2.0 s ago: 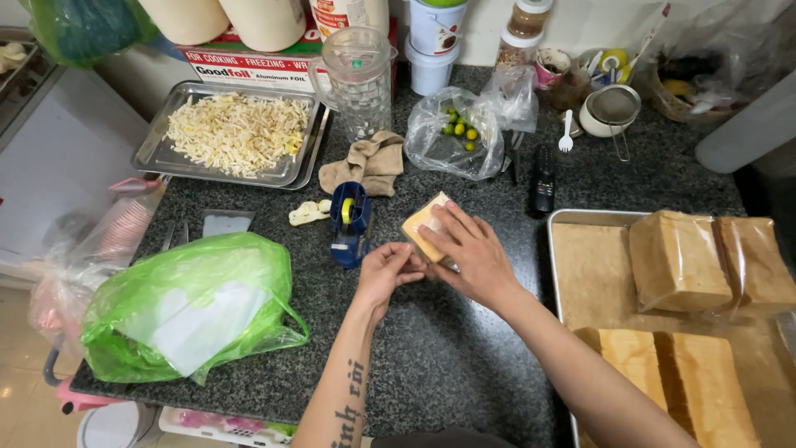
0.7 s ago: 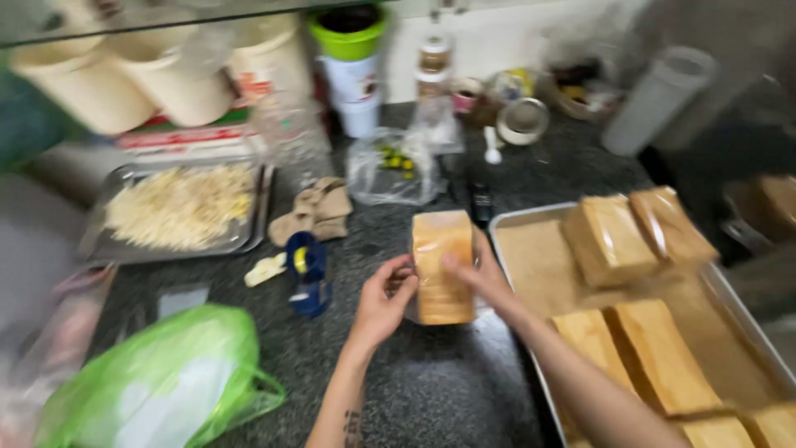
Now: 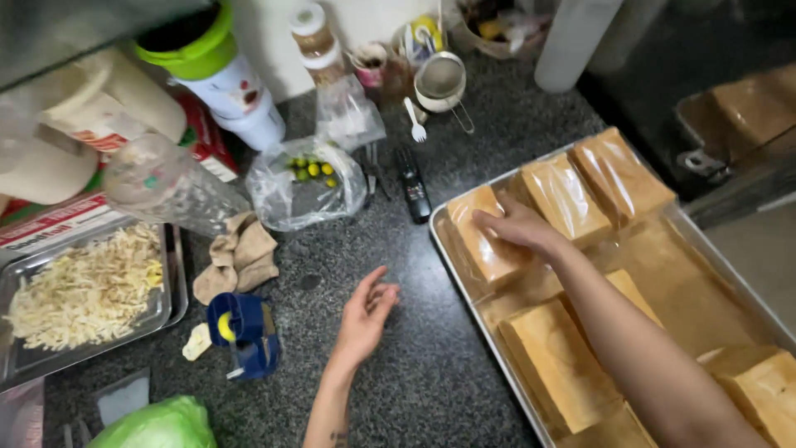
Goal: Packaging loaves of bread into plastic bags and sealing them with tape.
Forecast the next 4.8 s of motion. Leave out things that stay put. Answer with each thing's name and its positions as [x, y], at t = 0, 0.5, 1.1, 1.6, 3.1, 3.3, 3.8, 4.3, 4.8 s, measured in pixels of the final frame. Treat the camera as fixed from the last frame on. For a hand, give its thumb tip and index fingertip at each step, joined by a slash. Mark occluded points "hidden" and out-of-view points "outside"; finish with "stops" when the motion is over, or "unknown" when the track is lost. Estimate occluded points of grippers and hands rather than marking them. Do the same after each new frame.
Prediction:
bagged bread loaf: [485, 236] [488, 244] [507, 242] [514, 241] [501, 239] [500, 243] [433, 328] outside outside
bagged bread loaf: [563, 199] [551, 209] [554, 228] [554, 225] [562, 229] [564, 228] [499, 219] [248, 444] outside
bagged bread loaf: [621, 174] [621, 174] [621, 174] [621, 174] [629, 186] [651, 187] [731, 247] [524, 362] outside
left hand: [391, 295]/[384, 272] [479, 236]/[467, 233] [512, 228]/[486, 212] [537, 282]/[512, 202] [574, 270]/[583, 197] [567, 276]/[590, 200] [499, 300]/[493, 202] outside outside
right hand: [476, 212]/[500, 196] [556, 191]/[580, 186] [554, 215]/[575, 204] [563, 262]/[601, 184] [631, 227]/[619, 138] [647, 223]/[664, 145] [737, 293]/outside [541, 403]/[545, 277] outside

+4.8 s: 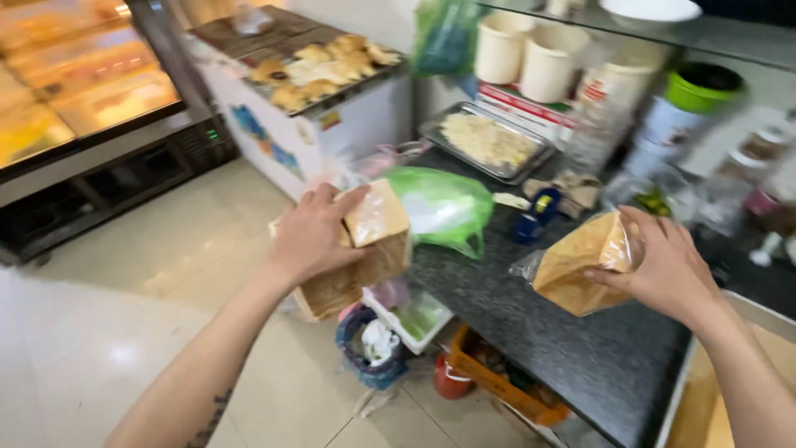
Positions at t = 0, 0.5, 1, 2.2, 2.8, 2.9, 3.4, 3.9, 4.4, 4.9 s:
bagged bread loaf: [318, 276] [22, 328] outside outside outside outside outside outside outside outside
bagged bread loaf: [377, 228] [86, 259] outside outside outside outside outside outside outside outside
bagged bread loaf: [585, 264] [341, 217] [158, 180] outside outside outside outside outside outside outside
left hand: [366, 256]/[365, 189] [64, 282]/[35, 219] outside outside outside outside outside outside outside outside
right hand: [590, 279]/[627, 209] [332, 225]/[359, 156] [146, 187]/[155, 133] outside outside outside outside outside outside outside

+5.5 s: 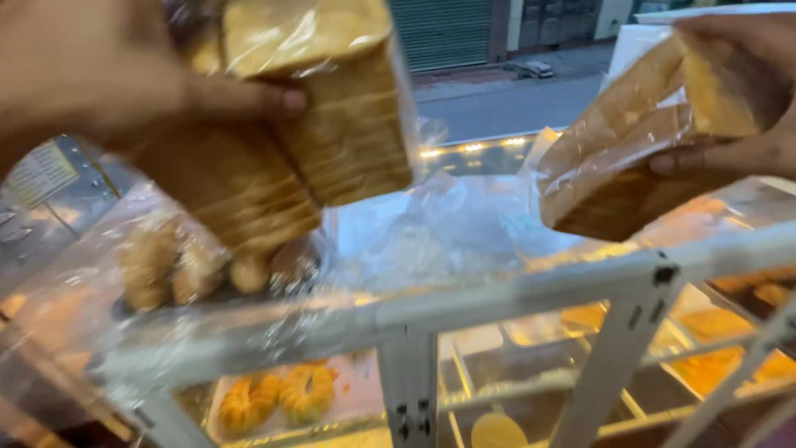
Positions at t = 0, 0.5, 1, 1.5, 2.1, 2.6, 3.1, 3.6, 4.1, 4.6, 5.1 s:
bagged bread loaf: [230, 162] [347, 103] [344, 137] [341, 146] [337, 138] [337, 138] [337, 138] hidden hidden hidden hidden
bagged bread loaf: [330, 93] [395, 80] [383, 123] [376, 133] [376, 133] [376, 133] [376, 133] hidden hidden hidden hidden
bagged bread loaf: [647, 137] [469, 98] [425, 118] [415, 134] [414, 128] [411, 126] [411, 126] hidden hidden hidden hidden
left hand: [281, 108]/[263, 10] [386, 89]/[390, 36] [375, 128]/[382, 94] [339, 152]/[356, 96] [329, 128]/[332, 82] [316, 103]/[311, 49] [502, 245]/[517, 187] outside unknown
right hand: [654, 167]/[683, 28] [474, 100]/[460, 45] [421, 118]/[405, 75] [411, 136]/[394, 96] [408, 131]/[390, 84] [426, 116]/[417, 87] [546, 201]/[537, 212] outside unknown

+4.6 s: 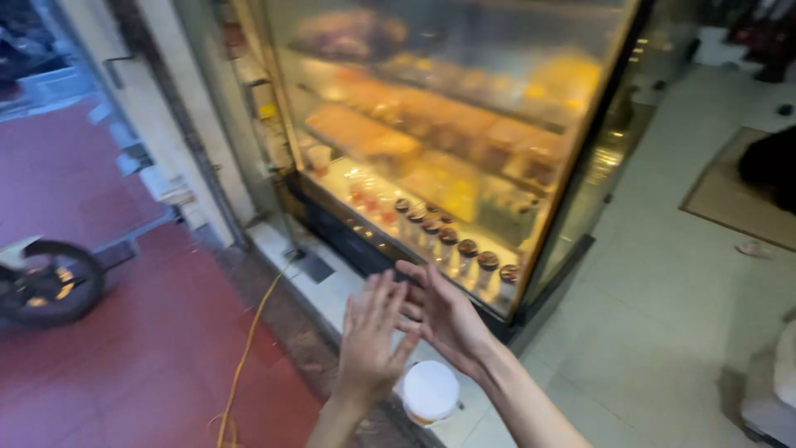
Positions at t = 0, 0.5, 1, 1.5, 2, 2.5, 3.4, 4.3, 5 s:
left hand: [425, 337]/[406, 286] [597, 182]/[587, 193] [701, 134]/[692, 144] [729, 86]/[725, 88] [677, 32]/[671, 40] [618, 35]/[614, 40] [603, 12]/[600, 16] outside outside
right hand: [443, 261]/[397, 266] [630, 138]/[627, 155] [714, 104]/[712, 112] [701, 52]/[697, 58] [698, 19]/[697, 24] [675, 11]/[677, 16] outside outside [575, 13]/[575, 19]

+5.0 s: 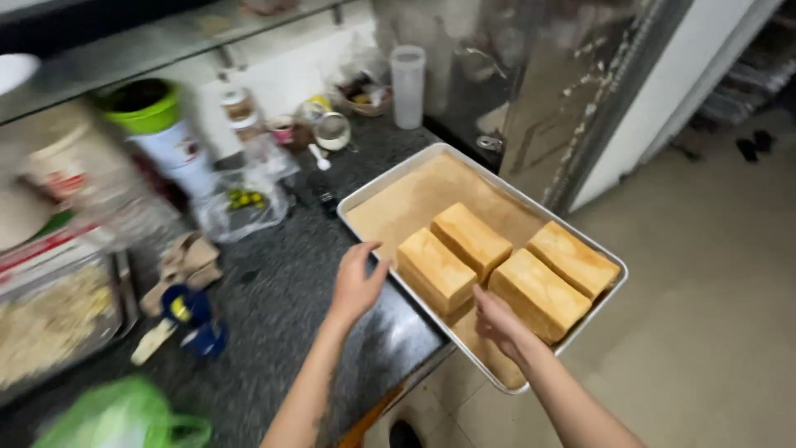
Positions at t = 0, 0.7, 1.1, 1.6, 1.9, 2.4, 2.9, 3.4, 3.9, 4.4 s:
golden bread loaf: [435, 270] [426, 243] [305, 280] [292, 305] [271, 292] [294, 285] [289, 290] stops
left hand: [386, 259]/[377, 243] [407, 223]/[397, 209] [270, 289]/[260, 290] [260, 333]/[255, 331] [263, 292]/[243, 289] [246, 312]/[229, 298] outside outside outside outside
right hand: [474, 286]/[474, 304] [455, 258]/[445, 266] [336, 247]/[335, 250] [314, 280]/[319, 269] [314, 271]/[315, 279] [315, 271]/[312, 281] [279, 205]/[284, 218] [204, 271]/[209, 281] [190, 294]/[193, 301] [176, 323]/[179, 329]

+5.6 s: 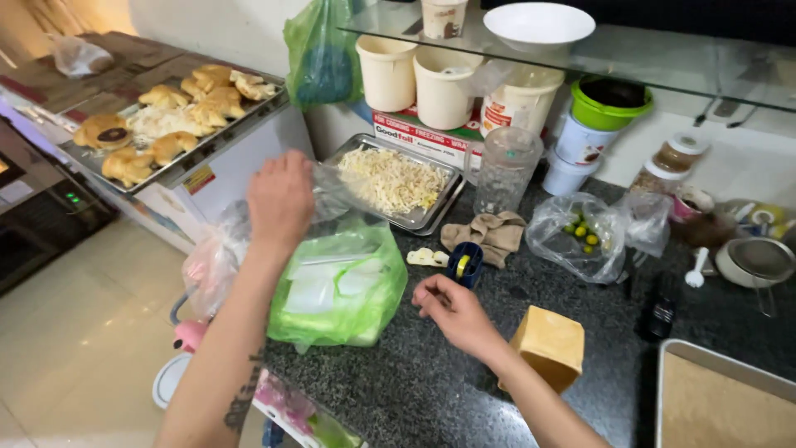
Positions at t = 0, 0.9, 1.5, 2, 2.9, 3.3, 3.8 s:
clear plastic bag: [338, 205] [485, 354] [539, 395] [606, 408] [549, 371] [540, 369] [533, 366]
left hand: [312, 165]/[304, 168] [453, 307]/[455, 273] [504, 342]/[479, 323] [528, 345]/[512, 344] [518, 325]/[523, 324] [512, 328]/[519, 328] [506, 351]/[503, 377]
right hand: [422, 297]/[419, 298] [498, 260]/[541, 275] [602, 341]/[596, 333] [709, 322]/[683, 347] [598, 335]/[592, 343] [570, 356]/[556, 351] [564, 361]/[554, 362]

